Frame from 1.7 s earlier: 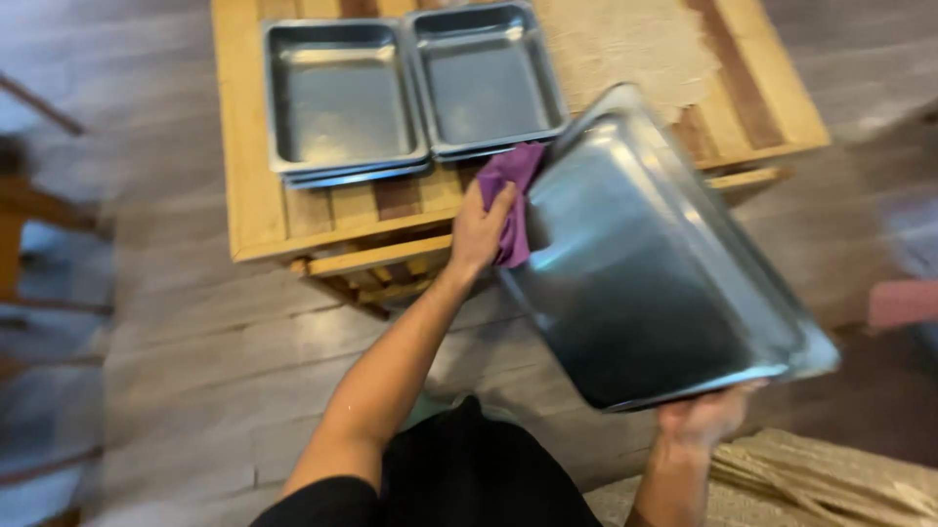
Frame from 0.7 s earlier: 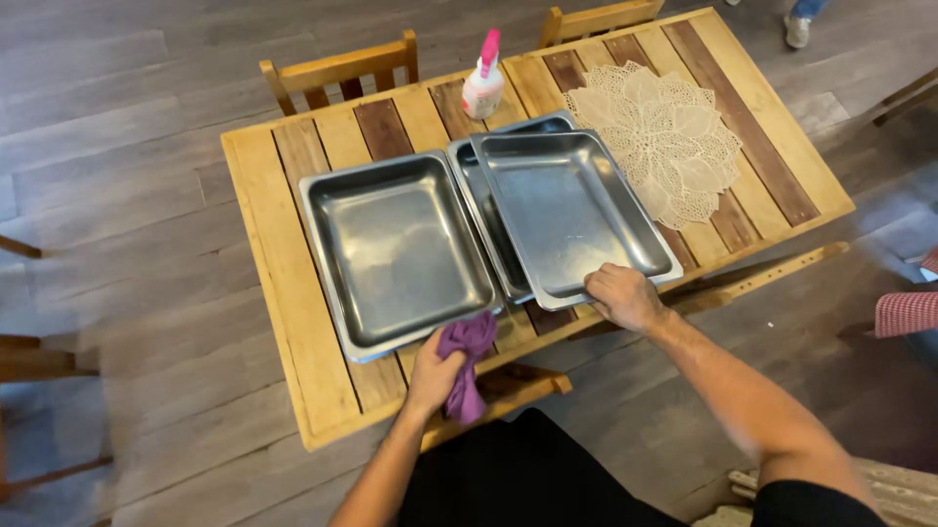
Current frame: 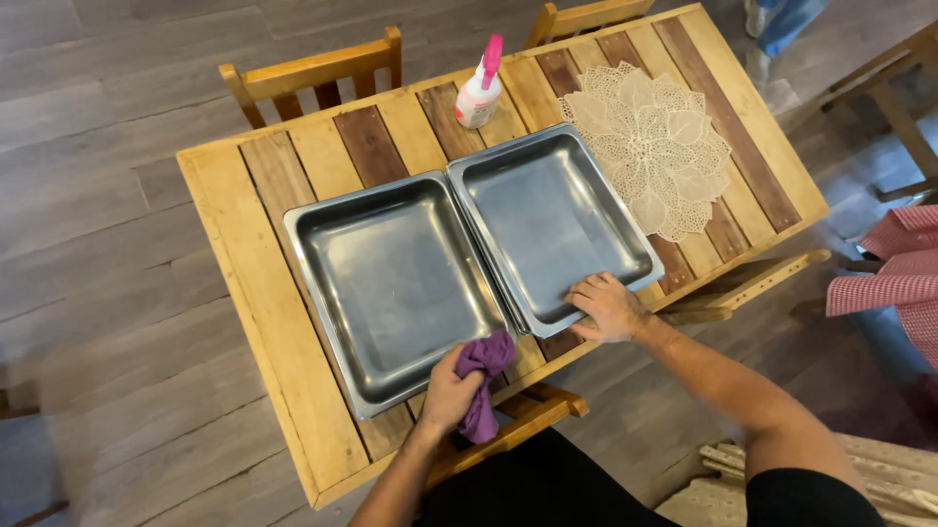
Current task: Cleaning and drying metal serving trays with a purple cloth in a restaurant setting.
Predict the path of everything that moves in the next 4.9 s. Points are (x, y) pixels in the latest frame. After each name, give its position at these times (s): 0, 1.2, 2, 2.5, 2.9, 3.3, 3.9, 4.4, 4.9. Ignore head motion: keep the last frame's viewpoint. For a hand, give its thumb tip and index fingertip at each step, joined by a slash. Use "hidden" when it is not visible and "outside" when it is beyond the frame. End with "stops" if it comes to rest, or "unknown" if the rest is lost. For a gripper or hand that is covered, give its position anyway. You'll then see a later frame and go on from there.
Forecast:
purple cloth: (482, 378) (411, 361) (409, 354) (737, 504) outside outside outside outside outside
shallow steel serving tray: (554, 227) (612, 165) stops
left hand: (478, 371)/(484, 349) (407, 369)/(394, 339) (408, 359)/(393, 337) (741, 470)/(750, 459) outside outside outside outside outside
right hand: (575, 327)/(566, 299) (505, 372)/(497, 356) (495, 377)/(485, 358) (785, 514)/(798, 458) outside outside outside outside outside

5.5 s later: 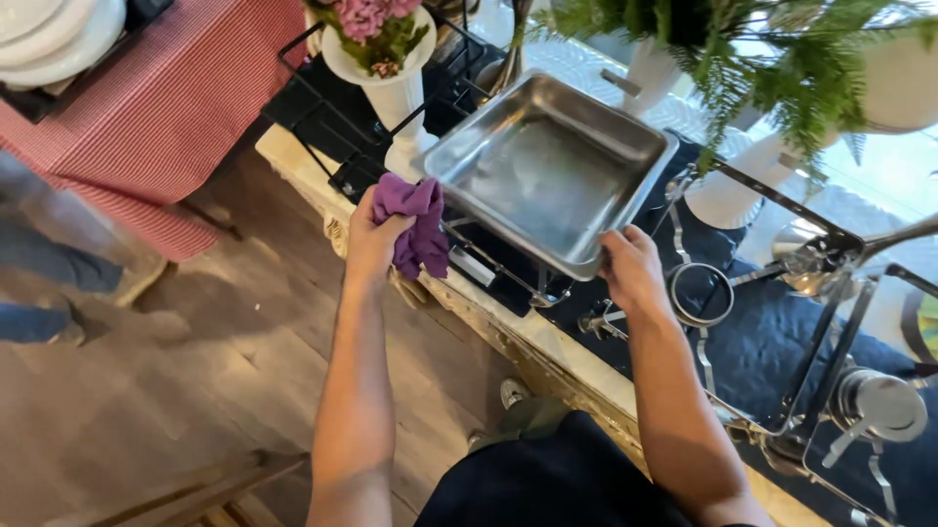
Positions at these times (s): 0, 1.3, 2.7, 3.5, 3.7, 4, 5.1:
purple cloth: (415, 222) (333, 500) outside outside outside outside outside
deep steel serving tray: (547, 170) (441, 486) outside outside outside outside outside
left hand: (409, 215)/(403, 193) (355, 516)/(314, 482) outside outside outside outside outside
right hand: (603, 234)/(600, 234) (557, 456)/(541, 408) outside outside outside outside outside

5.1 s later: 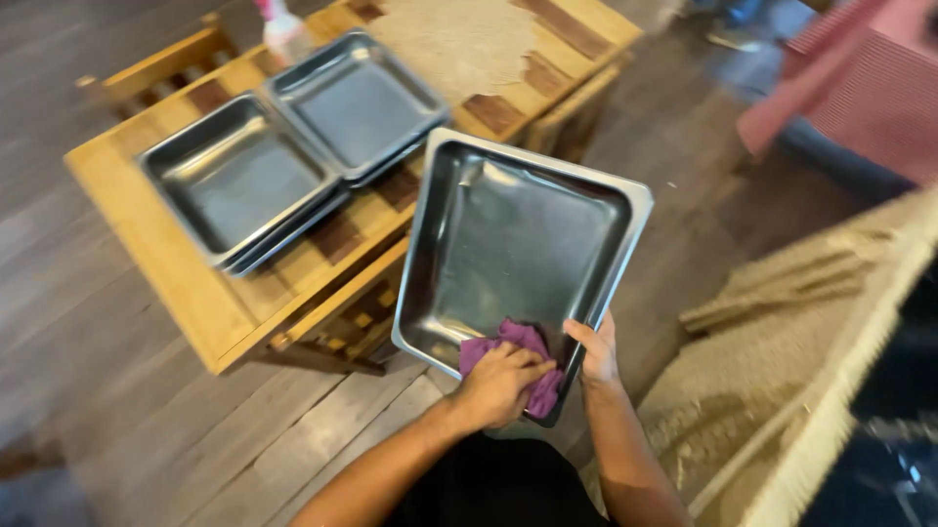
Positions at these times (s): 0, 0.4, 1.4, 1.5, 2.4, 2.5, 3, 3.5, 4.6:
purple cloth: (513, 363) (578, 235) (465, 230) (442, 260) (218, 391) (240, 395) (225, 382) (222, 357) (386, 325)
deep steel serving tray: (519, 271) (606, 279) (441, 277) (422, 307) (278, 477) (254, 500) (280, 467) (341, 411) (489, 295)
left hand: (529, 392)/(553, 364) (589, 259)/(610, 231) (485, 273)/(502, 230) (446, 276)/(439, 235) (227, 410)/(200, 364) (236, 413)/(202, 357) (226, 409)/(204, 352) (227, 358)/(215, 333) (380, 328)/(352, 299)
right hand: (572, 326)/(578, 299) (646, 347)/(661, 306) (515, 334)/(523, 267) (507, 354)/(514, 285) (376, 463)/(361, 384) (353, 476)/(335, 392) (369, 459)/(353, 374) (415, 429)/(405, 354) (549, 357)/(539, 311)

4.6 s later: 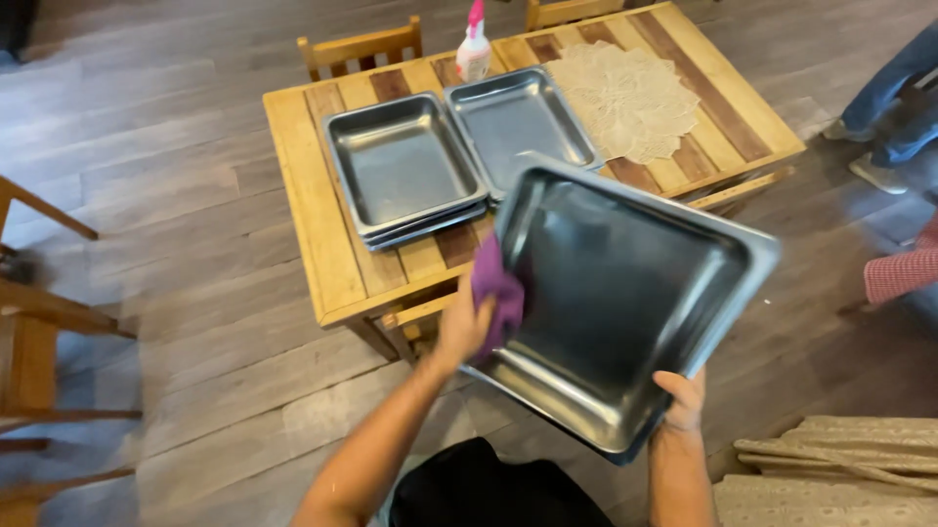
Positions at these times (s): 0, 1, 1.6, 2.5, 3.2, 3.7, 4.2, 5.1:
purple cloth: (497, 296) (509, 306) (458, 291) (231, 291) (341, 365) (408, 320) (486, 340) (568, 398)
deep steel serving tray: (613, 300) (654, 285) (606, 246) (373, 254) (379, 254) (497, 259) (569, 260) (649, 390)
left hand: (491, 297)/(473, 260) (513, 302)/(510, 289) (466, 288)/(464, 275) (234, 301)/(235, 286) (340, 367)/(336, 349) (429, 332)/(417, 310) (492, 366)/(487, 333) (532, 420)/(562, 387)
right hand: (658, 378)/(657, 331) (675, 380)/(698, 338) (613, 364)/(628, 322) (514, 344)/(500, 287) (468, 349)/(463, 318) (586, 366)/(584, 327) (580, 400)/(561, 397) (725, 392)/(720, 384)

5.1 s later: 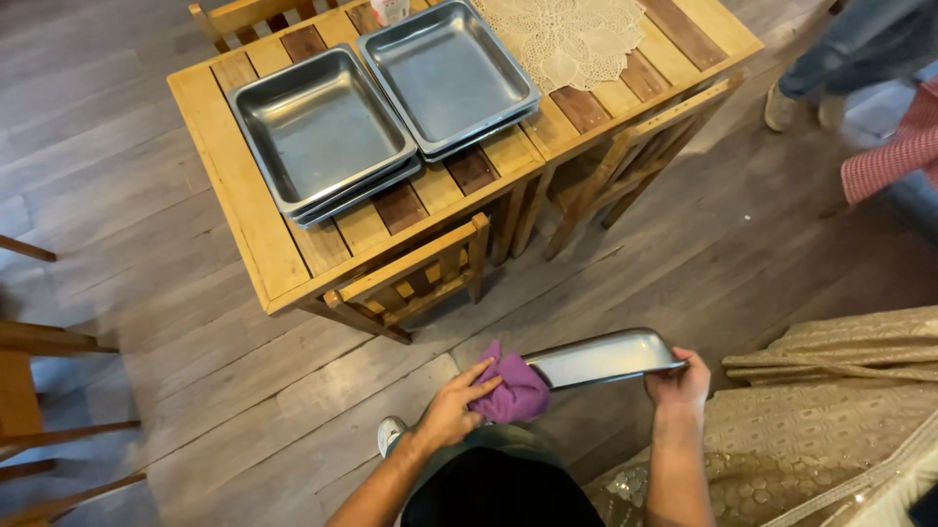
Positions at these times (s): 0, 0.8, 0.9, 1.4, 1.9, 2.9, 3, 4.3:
purple cloth: (509, 388) (484, 283) (546, 275) (477, 242) (463, 256) (282, 346) (310, 377) (377, 306)
deep steel serving tray: (594, 362) (617, 301) (599, 303) (559, 326) (541, 337) (349, 295) (290, 294) (431, 332)
left hand: (477, 416)/(500, 378) (460, 289)/(473, 280) (520, 308)/(516, 282) (478, 256)/(475, 240) (475, 280)/(470, 246) (299, 378)/(250, 351) (325, 403)/(293, 380) (410, 350)/(390, 298)
right hand: (674, 348)/(669, 341) (662, 313)/(655, 333) (646, 315)/(639, 335) (642, 350)/(632, 377) (642, 350)/(610, 343) (507, 293)/(473, 276) (462, 287)/(423, 275) (565, 338)/(529, 320)

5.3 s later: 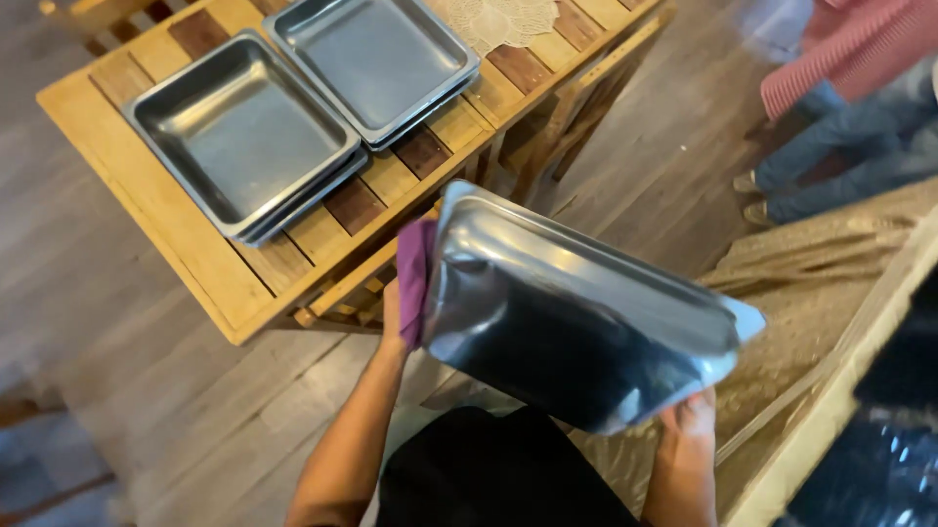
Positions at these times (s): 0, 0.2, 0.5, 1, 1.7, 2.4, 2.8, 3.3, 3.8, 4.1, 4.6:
purple cloth: (416, 278) (423, 275) (385, 299) (366, 301) (337, 252) (373, 253) (368, 307) outside outside outside outside
deep steel serving tray: (579, 315) (593, 331) (499, 312) (340, 186) (362, 111) (364, 107) (363, 124) hidden hidden hidden hidden
left hand: (419, 275)/(427, 276) (431, 274)/(438, 272) (391, 303)/(400, 288) (356, 298)/(371, 299) (322, 258)/(339, 251) (363, 252)/(374, 244) (357, 307)/(348, 299) outside outside outside outside
right hand: (695, 391)/(675, 315) (698, 421)/(703, 332) (631, 394)/(621, 372) (439, 286)/(431, 269) (425, 183)/(416, 171) (399, 187)/(393, 174) (390, 229)/(382, 224) (394, 472)/(383, 476) outside outside outside

